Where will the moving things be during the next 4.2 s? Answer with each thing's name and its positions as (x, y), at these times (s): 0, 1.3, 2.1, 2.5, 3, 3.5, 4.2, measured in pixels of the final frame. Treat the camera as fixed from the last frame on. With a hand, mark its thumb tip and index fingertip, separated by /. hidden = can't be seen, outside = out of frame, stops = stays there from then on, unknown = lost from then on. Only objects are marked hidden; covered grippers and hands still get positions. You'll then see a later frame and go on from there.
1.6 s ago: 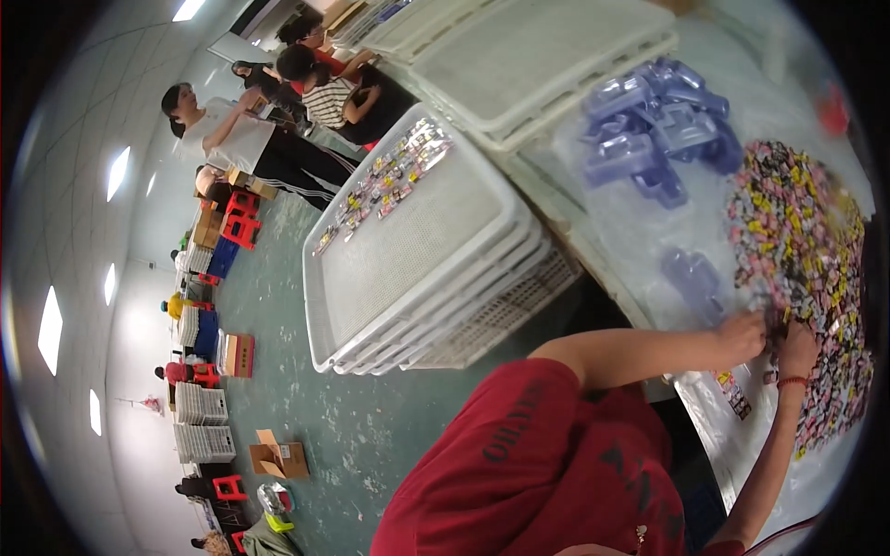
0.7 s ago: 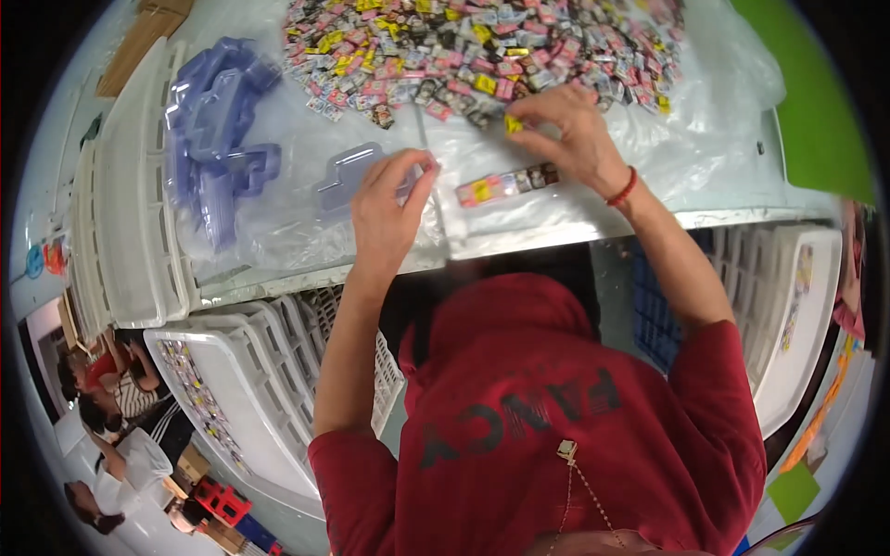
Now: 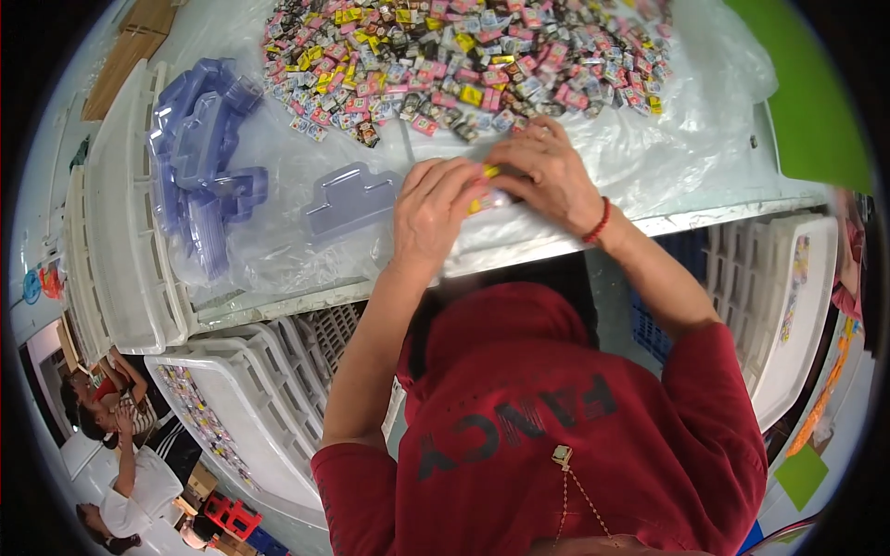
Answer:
left hand: (477, 189)/(472, 173) (468, 196)/(471, 183) (468, 203)/(455, 179) (474, 218)/(468, 204) (495, 229)/(490, 177) (492, 219)/(471, 162) (494, 219)/(476, 166)
right hand: (497, 183)/(492, 163) (502, 194)/(490, 180) (500, 187)/(493, 170) (504, 207)/(499, 190) (510, 171)/(508, 156) (473, 135)/(475, 130) (500, 164)/(500, 154)

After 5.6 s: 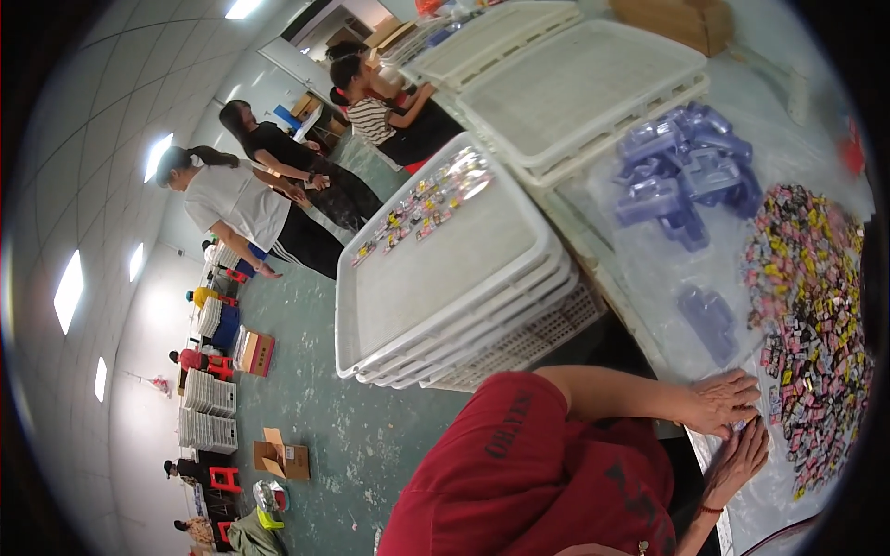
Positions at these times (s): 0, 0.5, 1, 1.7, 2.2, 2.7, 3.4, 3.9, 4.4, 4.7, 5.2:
small black eraser: hidden hidden (749, 418) (749, 418) (755, 421) (754, 428) (755, 428) (761, 434) (765, 422) (762, 430) (758, 445)
left hand: (722, 443)/(752, 410) (721, 441)/(753, 397) (710, 427)/(747, 384) (713, 431)/(751, 385) (720, 429)/(752, 397) (718, 428)/(750, 397) (719, 426)/(751, 397) (756, 409)/(760, 414) (757, 414)/(769, 408) (754, 427)/(768, 419) (749, 438)/(764, 427)
right hand: (735, 436)/(757, 420) (752, 450)/(776, 438) (751, 446)/(756, 439) (748, 444)/(752, 438) (753, 427)/(769, 413) (761, 426)/(766, 424) (753, 429)/(761, 427) (766, 439)/(766, 445) (755, 434)/(774, 420) (755, 441)/(769, 427) (755, 451)/(764, 437)

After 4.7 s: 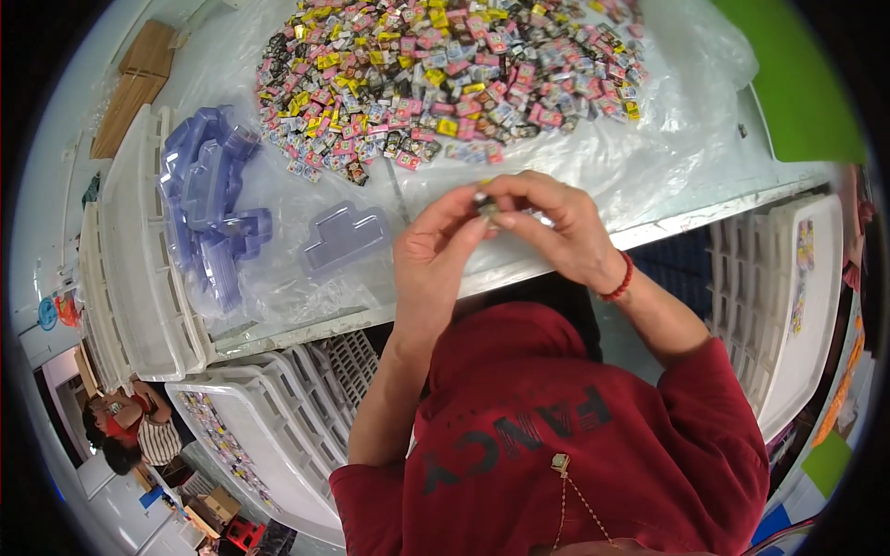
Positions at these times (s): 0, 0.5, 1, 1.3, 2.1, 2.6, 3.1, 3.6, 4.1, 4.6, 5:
small black eraser: (487, 204) (511, 209) (508, 189) (507, 188) (505, 184) (504, 186) (504, 186) hidden hidden hidden hidden
left hand: (477, 217)/(478, 187) (494, 222)/(490, 191) (499, 236)/(485, 181) (496, 235)/(483, 180) (498, 234)/(483, 181) (499, 253)/(482, 200) (518, 271)/(510, 215) (529, 258)/(511, 202) (545, 212)/(511, 156) (548, 205)/(524, 152) (481, 166)/(440, 145)
right hand: (499, 218)/(490, 189) (520, 212)/(505, 194) (513, 189)/(508, 175) (506, 183)/(504, 176) (515, 203)/(509, 189) (561, 194)/(549, 168) (539, 238)/(533, 197) (533, 232)/(526, 187) (562, 138)/(561, 150) (556, 139)/(558, 145) (562, 126)/(563, 132)

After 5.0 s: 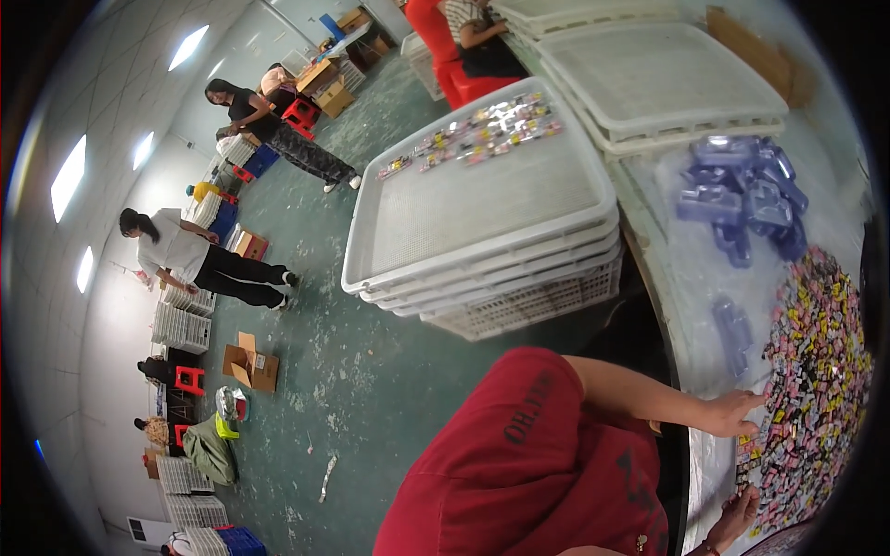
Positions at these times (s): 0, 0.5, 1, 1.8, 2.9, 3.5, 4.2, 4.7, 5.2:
clear blister tray of colorful erasers: (745, 463) (754, 417) (755, 375) (521, 140) (395, 182) (395, 178) (394, 174) (390, 179) (397, 167)
left hand: (747, 436)/(760, 403) (747, 381)/(744, 380) (738, 333)/(743, 337) (497, 141)/(507, 141) (373, 188)/(375, 189) (382, 182)/(382, 188) (382, 174)/(373, 180) (417, 161)/(398, 160) (445, 151)/(443, 143)
right hand: (752, 486)/(747, 487) (765, 441)/(754, 459) (769, 407)/(767, 400) (738, 349)/(734, 346) (738, 358)/(736, 361) (735, 359)/(732, 362) stops

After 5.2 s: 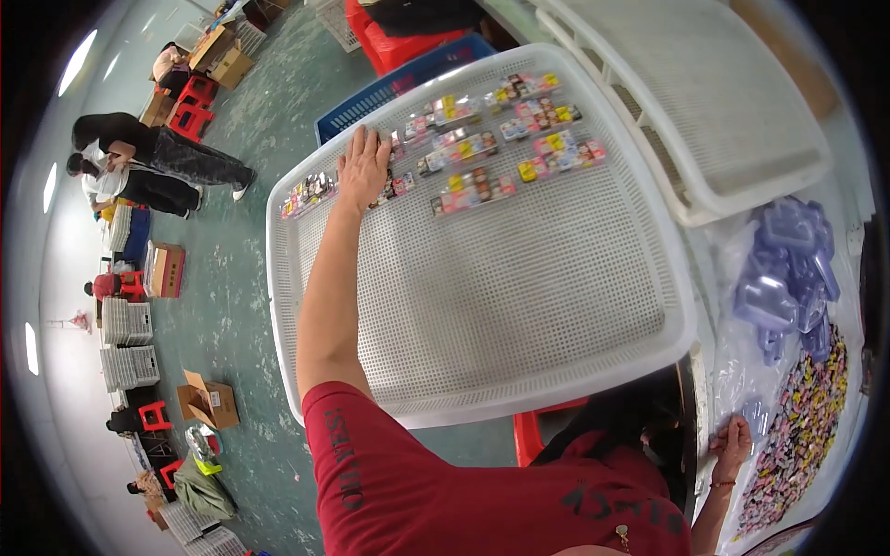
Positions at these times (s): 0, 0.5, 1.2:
left hand: (386, 151)/(381, 135) (460, 100)/(450, 67) (750, 380)/(763, 372)
right hand: (736, 420)/(731, 420) (727, 422)/(719, 422) (698, 483)/(696, 477)

